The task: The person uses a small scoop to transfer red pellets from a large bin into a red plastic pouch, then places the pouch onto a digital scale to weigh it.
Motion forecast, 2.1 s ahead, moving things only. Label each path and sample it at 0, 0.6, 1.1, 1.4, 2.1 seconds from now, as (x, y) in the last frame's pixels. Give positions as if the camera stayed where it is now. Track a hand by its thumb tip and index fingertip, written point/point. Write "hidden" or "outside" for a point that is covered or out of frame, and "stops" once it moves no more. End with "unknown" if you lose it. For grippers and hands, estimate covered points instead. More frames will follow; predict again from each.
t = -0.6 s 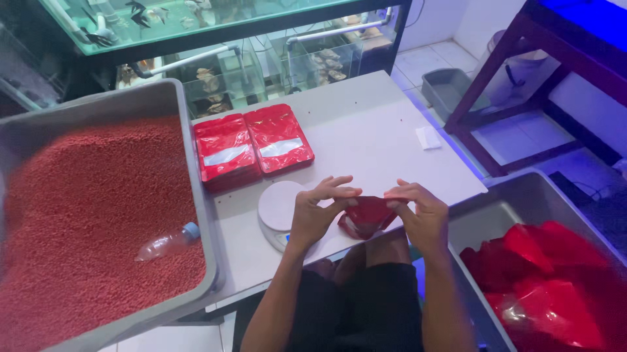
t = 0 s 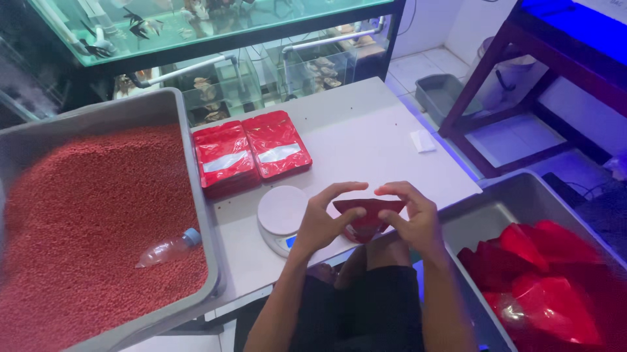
red plastic pouch: (367, 217) (371, 219) (385, 216) (448, 216) (546, 262)
left hand: (369, 214)/(363, 189) (364, 206)/(362, 198) (384, 215)/(376, 188) (447, 215)/(440, 178) (530, 266)/(547, 222)
right hand: (374, 213)/(379, 193) (390, 206)/(390, 201) (371, 229)/(379, 207) (434, 229)/(442, 211) (531, 268)/(538, 263)

